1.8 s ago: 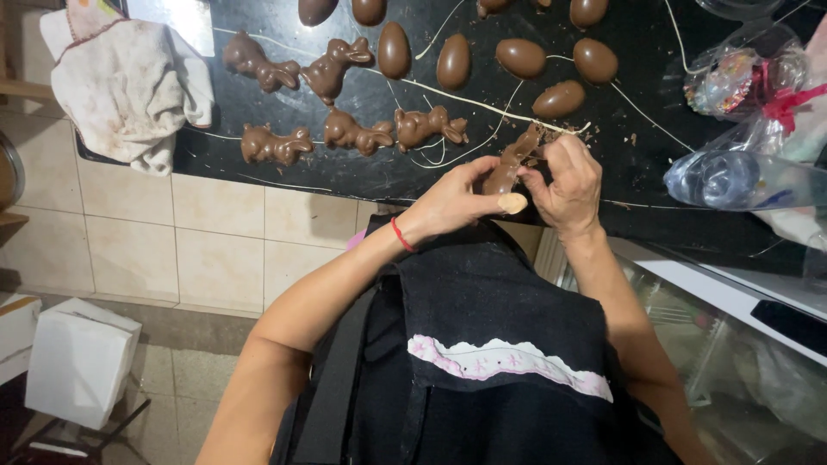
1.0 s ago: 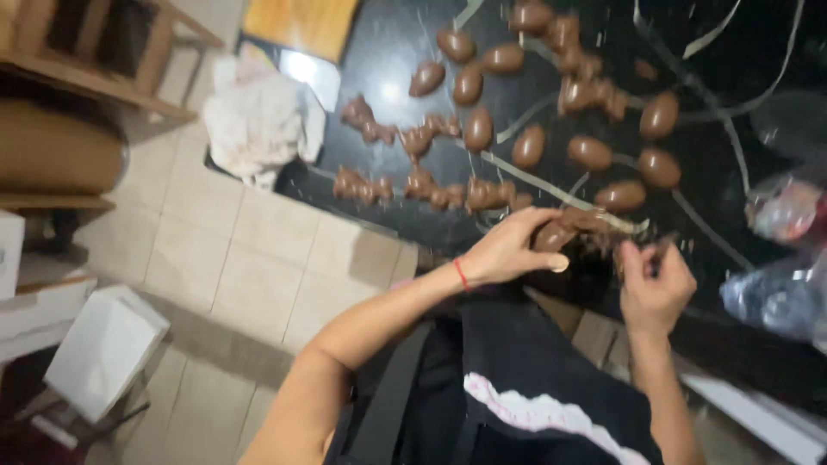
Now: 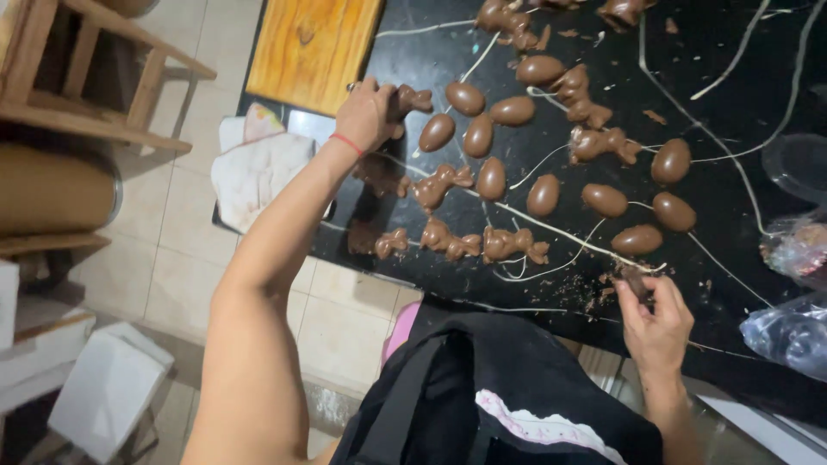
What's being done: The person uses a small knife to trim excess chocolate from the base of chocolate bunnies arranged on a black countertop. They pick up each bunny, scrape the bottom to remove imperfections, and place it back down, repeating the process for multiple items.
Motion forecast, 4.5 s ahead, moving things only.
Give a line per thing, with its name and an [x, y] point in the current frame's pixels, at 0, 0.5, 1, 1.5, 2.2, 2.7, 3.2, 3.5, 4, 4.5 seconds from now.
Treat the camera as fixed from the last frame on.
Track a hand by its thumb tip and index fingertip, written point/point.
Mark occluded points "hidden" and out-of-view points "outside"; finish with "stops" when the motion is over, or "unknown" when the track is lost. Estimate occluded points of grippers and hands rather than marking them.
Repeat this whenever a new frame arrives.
small knife: [637, 284] [680, 206] [609, 226] [589, 222] [675, 197] [669, 216] [683, 246] [677, 260] [674, 281] [668, 289]
chocolate bunny: [601, 145] [601, 145] [607, 143] [605, 138] [608, 164] [593, 216] [606, 243] [607, 253] [618, 274] [613, 274]
left hand: [397, 136]/[393, 97] [411, 124]/[410, 87] [589, 138]/[590, 133] [603, 125]/[582, 149] [579, 157]/[587, 168] [572, 199]/[578, 212] [588, 222]/[596, 232] [584, 235]/[592, 244] [590, 256]/[596, 263] [583, 265]/[589, 257]
right hand: [624, 286]/[638, 292] [652, 221]/[671, 213] [618, 164]/[612, 160] [614, 162]/[608, 160] [651, 198]/[651, 191] [630, 240]/[640, 235] [650, 263]/[637, 255] [653, 275]/[648, 265] [652, 292]/[666, 288] [650, 296]/[666, 291]

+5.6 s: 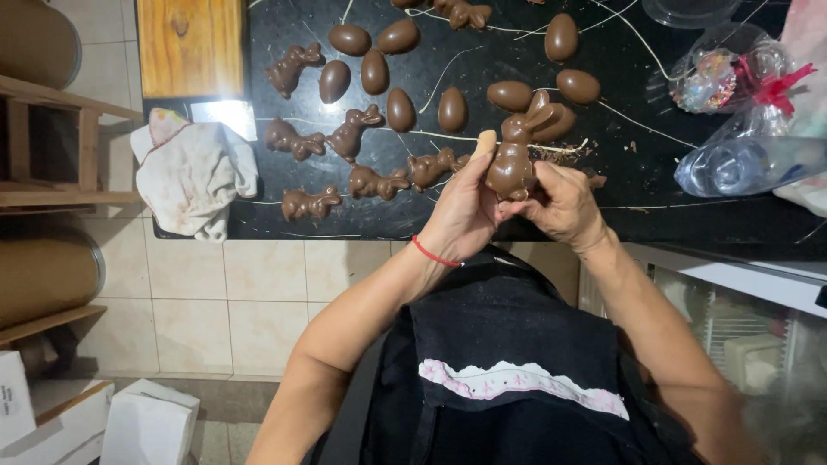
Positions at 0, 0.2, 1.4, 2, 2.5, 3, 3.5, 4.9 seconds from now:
small knife: hidden hidden hidden hidden hidden hidden [587, 148] outside
chocolate bunny: [516, 155] [515, 155] [531, 142] [595, 134] [580, 130] [542, 114] [484, 73] [462, 61]
left hand: [495, 152]/[504, 147] [493, 156]/[502, 147] [507, 144]/[520, 141] [574, 133]/[587, 134] [557, 128]/[567, 133] [521, 110]/[535, 107] [469, 59]/[478, 75] [444, 56]/[445, 47]
right hand: [511, 209]/[530, 188] [514, 213]/[538, 184] [516, 201]/[537, 199] [580, 203]/[608, 156] [545, 201]/[567, 174] [525, 174]/[544, 153] [553, 170]/[577, 161] [447, 21]/outside

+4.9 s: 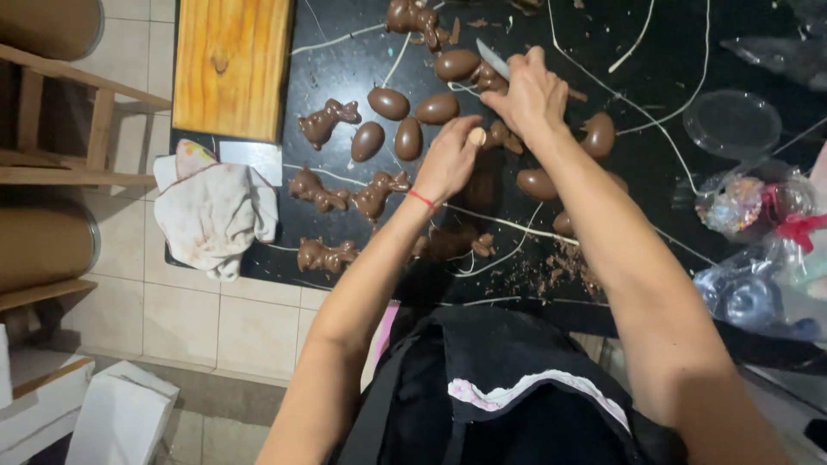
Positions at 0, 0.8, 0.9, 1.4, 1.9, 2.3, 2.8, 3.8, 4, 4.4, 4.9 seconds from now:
small knife: [496, 62] [581, 2] outside [577, 11] [599, 50] [582, 206] [602, 263] [607, 268] [609, 272] [620, 264] [605, 254]
chocolate bunny: [491, 78] [522, 88] [522, 88] [522, 88] [522, 88] [522, 88] hidden hidden hidden hidden hidden
chocolate bunny: hidden outside outside outside [539, 63] [535, 182] [581, 265] [580, 274] [581, 274] [572, 263] [550, 266]
left hand: [478, 132]/[480, 118] outside outside outside [511, 17]/[548, 51] [517, 147]/[541, 164] [568, 230]/[580, 223] [568, 247]/[582, 240] [567, 246]/[569, 232] [557, 237]/[562, 218] [528, 234]/[552, 225]
right hand: [485, 93]/[513, 70] outside outside outside [552, 74]/[562, 61] [532, 250]/[572, 202] [549, 320]/[595, 257] [579, 339]/[584, 260] [586, 350]/[582, 267] [579, 276]/[580, 264] [578, 275]/[575, 255]

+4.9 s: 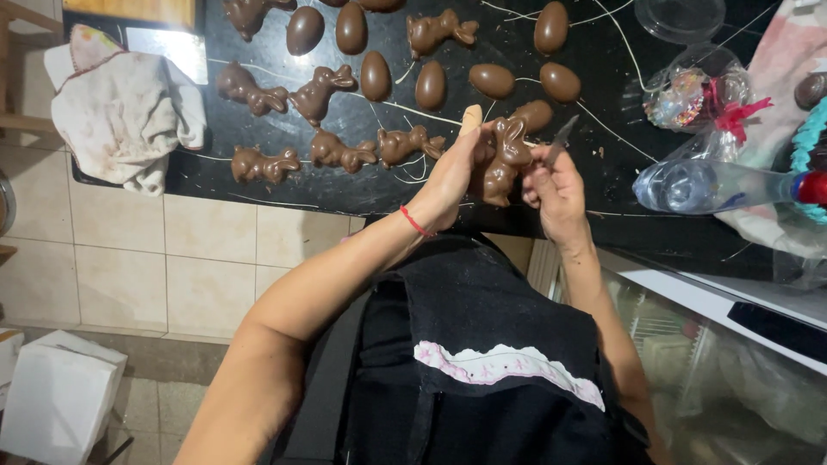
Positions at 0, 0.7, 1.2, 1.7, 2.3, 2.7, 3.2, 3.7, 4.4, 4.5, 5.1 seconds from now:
small knife: [558, 146] [540, 155] [550, 149] [546, 149] [549, 147] [552, 137] [550, 147] [548, 155] [551, 153] [545, 161] [541, 173]
chocolate bunny: [504, 161] [508, 178] [513, 176] [511, 177] [514, 172] [515, 170] [514, 170] [514, 173] [513, 189] [509, 192] [502, 196]
left hand: [481, 121]/[506, 117] [482, 119]/[523, 142] [494, 114]/[536, 143] [491, 116]/[534, 141] [495, 109]/[536, 135] [492, 107]/[531, 133] [493, 105]/[533, 132] [493, 106]/[532, 135] [509, 124]/[535, 163] [508, 125]/[530, 162] [499, 128]/[535, 167]
right hand: [532, 169]/[530, 153] [513, 195]/[515, 151] [524, 198]/[528, 146] [524, 197]/[516, 161] [519, 194]/[526, 173] [517, 190]/[528, 165] [520, 189]/[528, 179] [517, 193]/[520, 183] [529, 185]/[534, 181] [525, 192]/[533, 193] [531, 185]/[525, 203]

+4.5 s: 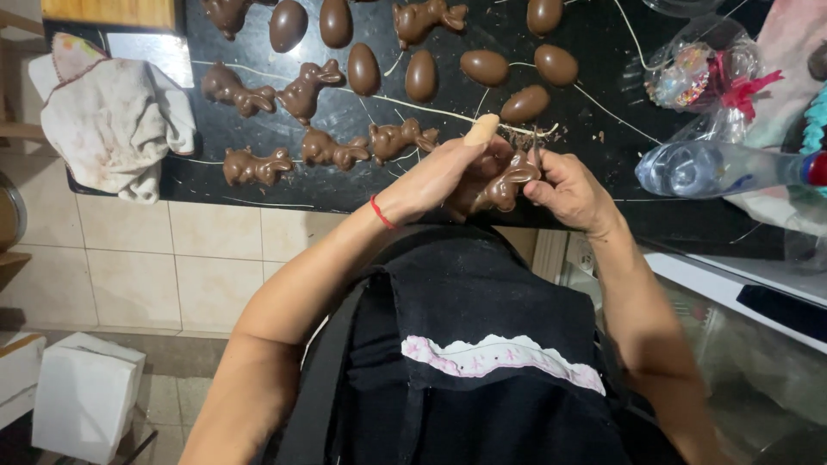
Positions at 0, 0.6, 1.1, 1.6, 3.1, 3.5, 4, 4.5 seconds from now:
small knife: [536, 152] [533, 165] [546, 121] [533, 172] [452, 185] stops
chocolate bunny: [499, 187] [492, 192] [399, 172] [414, 186] [408, 178] stops
left hand: [494, 119]/[520, 154] [485, 123]/[525, 160] [361, 135]/[400, 147] [408, 158]/[416, 168] [389, 212]/[387, 186] stops
right hand: [516, 186]/[526, 186] [523, 178]/[518, 196] [532, 145]/[531, 145] [524, 166]/[504, 159] [475, 218]/[457, 188] stops

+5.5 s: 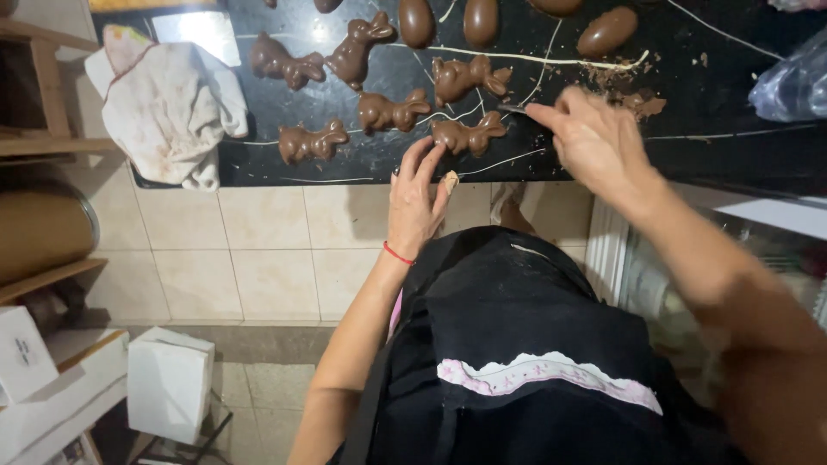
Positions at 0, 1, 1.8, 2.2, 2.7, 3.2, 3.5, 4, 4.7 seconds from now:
small knife: [517, 110] [493, 116] [595, 82] [487, 115] [492, 113] [495, 111] [503, 109] [497, 112] [469, 101]
left hand: [446, 180]/[444, 144] [443, 182]/[440, 151] [474, 204]/[473, 167] [475, 209]/[476, 172] [471, 213]/[473, 181] [469, 216]/[472, 182] [473, 212]/[472, 183] [470, 217]/[471, 185] [428, 199]/[426, 183]
right hand: [560, 126]/[532, 110] [528, 103]/[498, 104] [514, 121]/[507, 124] [515, 102]/[524, 116] [522, 91]/[523, 103] [527, 92]/[507, 104] [534, 89]/[505, 100] [534, 100]/[500, 102] [510, 108]/[493, 98]

